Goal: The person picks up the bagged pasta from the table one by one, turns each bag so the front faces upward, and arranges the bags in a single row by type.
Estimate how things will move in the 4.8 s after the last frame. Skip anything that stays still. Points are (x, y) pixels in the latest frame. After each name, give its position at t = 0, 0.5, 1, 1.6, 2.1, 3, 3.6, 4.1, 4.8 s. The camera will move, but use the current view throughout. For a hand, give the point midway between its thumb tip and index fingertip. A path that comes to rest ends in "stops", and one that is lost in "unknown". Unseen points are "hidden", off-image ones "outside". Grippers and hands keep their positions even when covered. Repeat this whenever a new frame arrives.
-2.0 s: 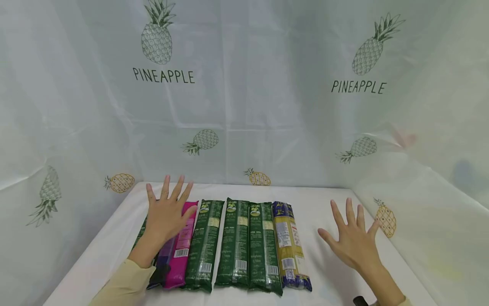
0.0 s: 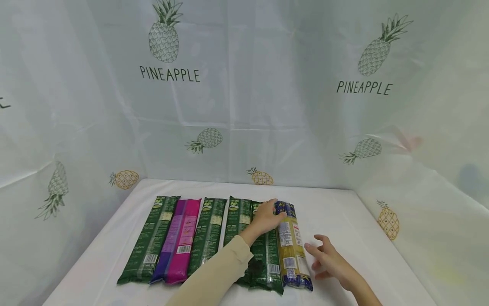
yellow and blue spaghetti bag: (290, 242) (290, 242) (291, 242) (292, 243) (292, 243) (279, 234) (265, 233) (264, 229) (264, 225)
left hand: (283, 209) (285, 213) (288, 217) (290, 214) (290, 213) (274, 200) (260, 197) (255, 192) (260, 193)
right hand: (313, 243) (303, 252) (297, 257) (299, 256) (299, 255) (285, 246) (270, 243) (274, 240) (272, 238)

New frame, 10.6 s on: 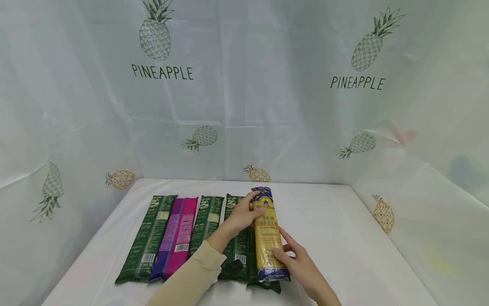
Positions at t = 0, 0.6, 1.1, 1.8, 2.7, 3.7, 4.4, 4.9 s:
yellow and blue spaghetti bag: (267, 232) (305, 236) (318, 234) stops
left hand: (264, 202) (297, 212) (310, 212) (310, 217) (310, 216) (270, 212) (181, 198) (172, 203)
right hand: (277, 239) (317, 247) (330, 243) (330, 245) (334, 246) (306, 246) (228, 246) (191, 243)

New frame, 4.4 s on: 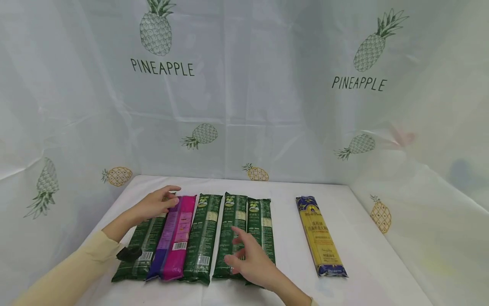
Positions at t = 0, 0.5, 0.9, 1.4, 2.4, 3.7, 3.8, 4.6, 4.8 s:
pink and purple spaghetti bag: (174, 235) (174, 235) (174, 236) (174, 236) (176, 233) (238, 227) stops
left hand: (179, 196) (170, 201) (171, 205) (171, 207) (177, 205) (232, 190) (234, 191) (240, 194) (243, 195)
right hand: (227, 245) (190, 242) (174, 248) (170, 256) (174, 251) (251, 236) stops

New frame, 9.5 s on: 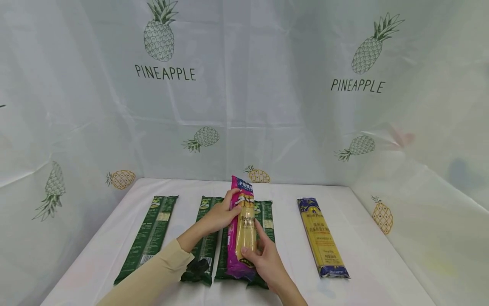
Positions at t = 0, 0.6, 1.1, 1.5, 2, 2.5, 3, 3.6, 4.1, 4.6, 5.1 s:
pink and purple spaghetti bag: (242, 229) (240, 228) (237, 229) (237, 230) (239, 230) (243, 231) (249, 232) (263, 231) (283, 234) (296, 238) (295, 239)
left hand: (242, 199) (240, 201) (238, 200) (235, 200) (237, 200) (239, 202) (244, 203) (257, 203) (277, 207) (289, 213) (289, 216)
right hand: (249, 234) (245, 235) (245, 232) (251, 237) (251, 236) (253, 236) (261, 238) (275, 237) (296, 241) (309, 245) (309, 246)

